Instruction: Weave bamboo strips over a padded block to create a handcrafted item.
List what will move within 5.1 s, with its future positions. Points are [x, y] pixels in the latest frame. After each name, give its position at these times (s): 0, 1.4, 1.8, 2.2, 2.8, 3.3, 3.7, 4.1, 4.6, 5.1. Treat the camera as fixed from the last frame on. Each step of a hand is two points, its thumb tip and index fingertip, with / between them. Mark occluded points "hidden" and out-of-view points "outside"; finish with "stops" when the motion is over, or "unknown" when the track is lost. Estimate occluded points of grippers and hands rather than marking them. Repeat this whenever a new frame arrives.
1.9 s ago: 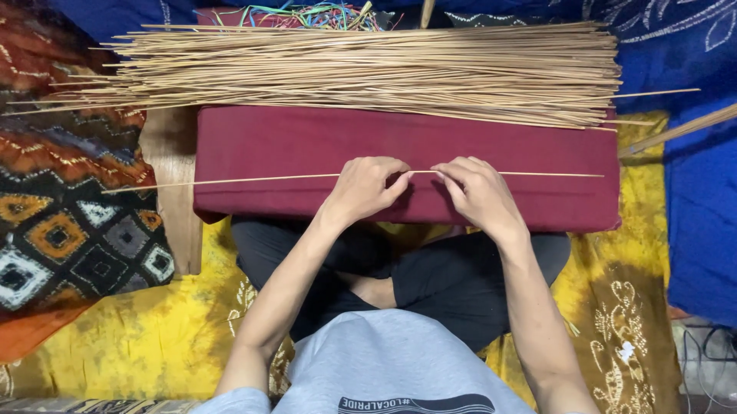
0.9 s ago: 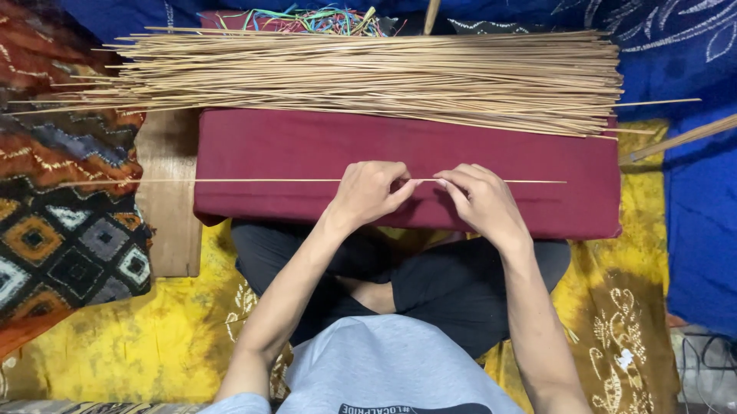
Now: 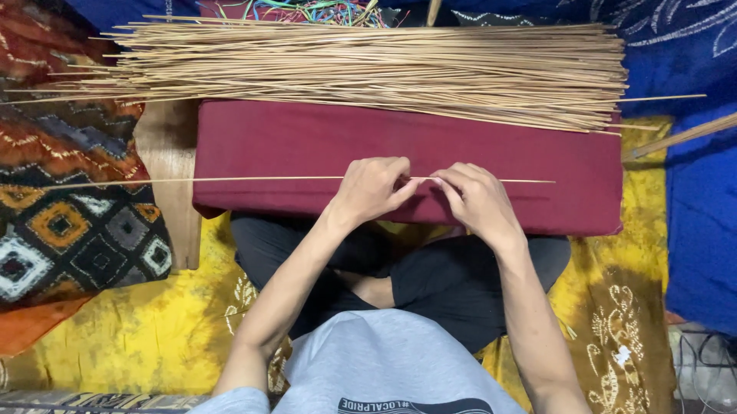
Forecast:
thin bamboo strip: [299, 177] [283, 176] [288, 169] [280, 165] [297, 167] [325, 166] [346, 165] [375, 169] [415, 174] [441, 178]
left hand: [418, 182]/[405, 178] [417, 181]/[403, 179] [418, 181]/[406, 179] [421, 178]/[410, 176] [413, 174]/[409, 173] [405, 170]/[403, 170] [406, 171]/[403, 172] [403, 172]/[403, 171] [408, 174]/[407, 175] [407, 178]/[409, 176]
right hand: [434, 182]/[431, 179] [439, 181]/[436, 176] [443, 182]/[438, 178] [445, 181]/[439, 176] [453, 181]/[449, 175] [453, 177]/[446, 172] [438, 176]/[433, 169] [441, 178]/[435, 171] [437, 181]/[432, 174] [436, 183]/[429, 177]

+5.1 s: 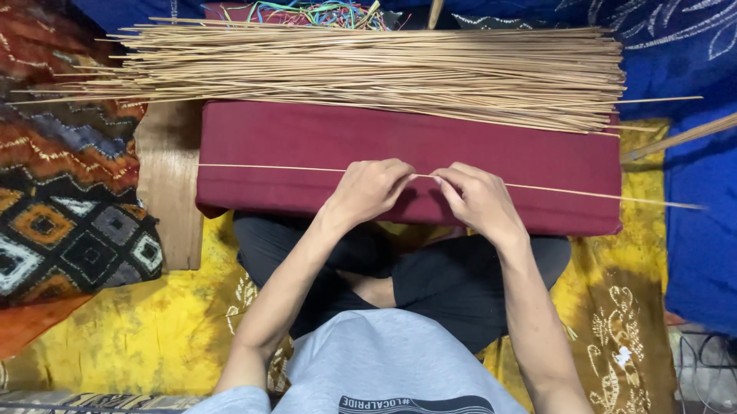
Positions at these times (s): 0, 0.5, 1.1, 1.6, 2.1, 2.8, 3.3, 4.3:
thin bamboo strip: [443, 177] [443, 176] [445, 173] [449, 176] [427, 177] [416, 173] [409, 176] [392, 178]
left hand: [409, 177]/[411, 175] [415, 179]/[401, 175] [414, 178]/[392, 176] [417, 174]/[415, 178] [415, 181]/[406, 180] [414, 175]/[413, 176] [409, 179]/[410, 179] [418, 184]/[400, 180]
right hand: [438, 182]/[431, 177] [443, 180]/[434, 176] [445, 177]/[436, 173] [443, 179]/[433, 174] [439, 180]/[433, 177] [430, 177]/[433, 174] stops

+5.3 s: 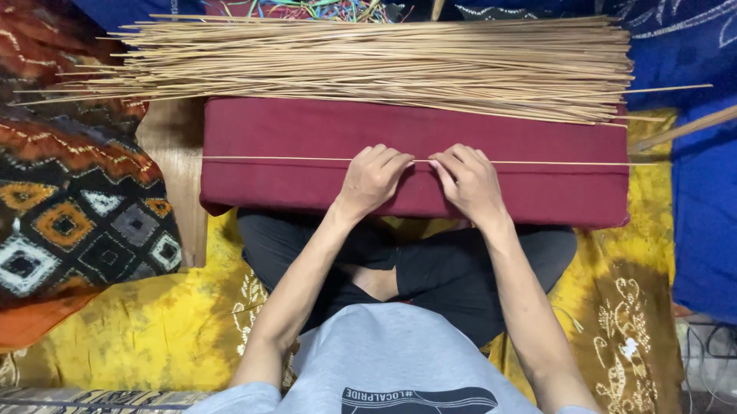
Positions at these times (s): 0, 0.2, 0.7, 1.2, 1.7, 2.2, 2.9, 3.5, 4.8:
thin bamboo strip: [424, 161] [432, 157] [478, 162] [479, 163] [493, 156] [512, 169] [551, 163] [546, 161] [482, 151]
left hand: [411, 162]/[411, 160] [396, 156]/[397, 154] [404, 159]/[402, 160] [381, 154]/[383, 152] [387, 157]/[382, 155] [384, 153]/[382, 152] [387, 157]/[385, 157] [387, 157]/[386, 156] [314, 136]/[331, 133]
right hand: [433, 164]/[433, 161] [447, 161]/[446, 160] [421, 162]/[423, 161] [423, 159]/[424, 157] [417, 160]/[416, 152] [425, 159]/[425, 155] [422, 162]/[420, 159] [412, 160]/[410, 157] [409, 147]/[404, 144]

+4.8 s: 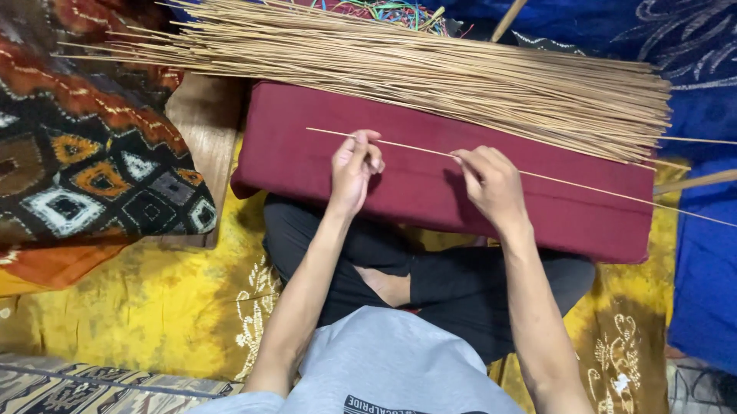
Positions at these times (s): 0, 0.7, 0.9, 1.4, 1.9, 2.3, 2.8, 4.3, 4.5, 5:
thin bamboo strip: [530, 174] [468, 169] [431, 164] [384, 156] [346, 150] [329, 150] [347, 159] [286, 169] [283, 170] [311, 173]
left hand: [362, 135]/[378, 134] [427, 156]/[436, 162] [437, 161]/[447, 168] [443, 164]/[454, 167] [442, 161]/[455, 161] [464, 177]/[476, 175] [453, 177]/[454, 172] [467, 185]/[482, 183] [458, 177]/[472, 177] [466, 187]/[476, 186]
right hand: [457, 159]/[452, 156] [477, 173]/[475, 168] [475, 176]/[472, 171] [486, 177]/[483, 171] [504, 176]/[504, 171] [497, 181]/[496, 176] [487, 183]/[487, 179] [498, 185]/[493, 188] [516, 187]/[533, 188] [490, 192]/[487, 183]

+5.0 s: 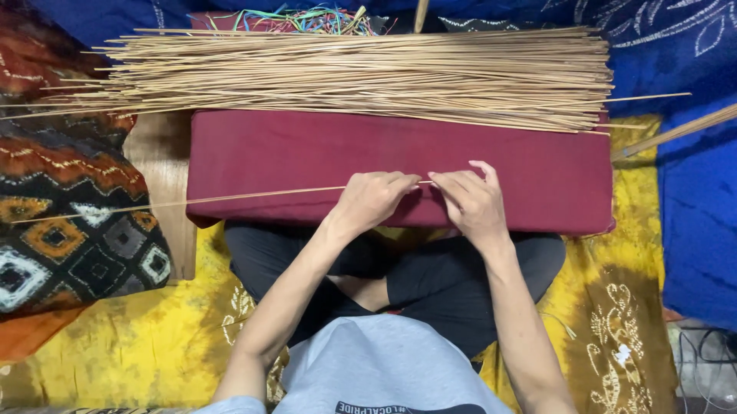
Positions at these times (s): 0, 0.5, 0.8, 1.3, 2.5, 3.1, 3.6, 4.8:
thin bamboo strip: [248, 195] [295, 185] [322, 184] [374, 174] [369, 171] [377, 173] [382, 179] [395, 171]
left hand: [409, 184]/[419, 181] [401, 183]/[408, 178] [409, 185]/[417, 180] [389, 176]/[397, 172] [387, 173]/[384, 170] [371, 175]/[369, 170] [396, 178]/[394, 179] [341, 172]/[345, 175]
right hand: [435, 185]/[429, 177] [440, 181]/[437, 178] [436, 181]/[433, 178] [453, 172]/[450, 170] [438, 175]/[440, 165] [439, 176]/[444, 173] [412, 181]/[413, 178] [445, 172]/[443, 168]

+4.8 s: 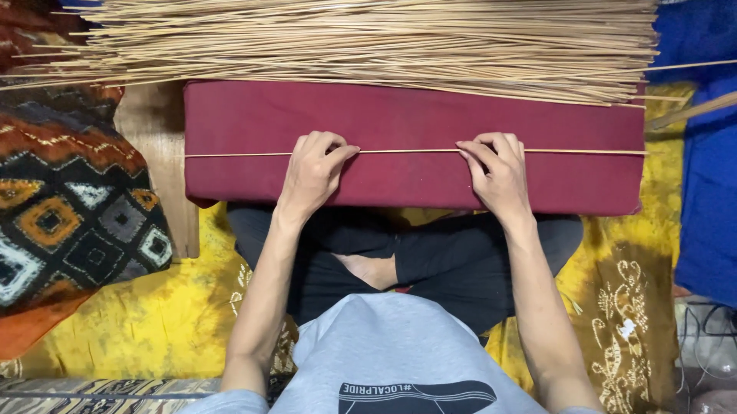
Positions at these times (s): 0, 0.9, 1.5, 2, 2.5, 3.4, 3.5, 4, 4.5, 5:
thin bamboo strip: hidden hidden hidden [318, 127] [239, 178] [218, 176] [217, 175] [217, 177] [222, 182] [226, 177]
left hand: [350, 152]/[354, 155] [386, 99]/[392, 79] [389, 69]/[396, 66] [410, 118]/[419, 114] [417, 163]/[428, 161] [416, 164]/[419, 162] [434, 168]/[429, 162] [436, 163]/[437, 164] [425, 164]/[425, 164] [430, 166]/[423, 162]
right hand: [462, 151]/[460, 147] [481, 101]/[483, 88] [487, 79]/[480, 76] [499, 116]/[485, 112] [451, 165]/[447, 161] [472, 156]/[468, 149] [452, 164]/[448, 166] [455, 163]/[445, 161] [460, 158]/[454, 156] [478, 161]/[468, 160]

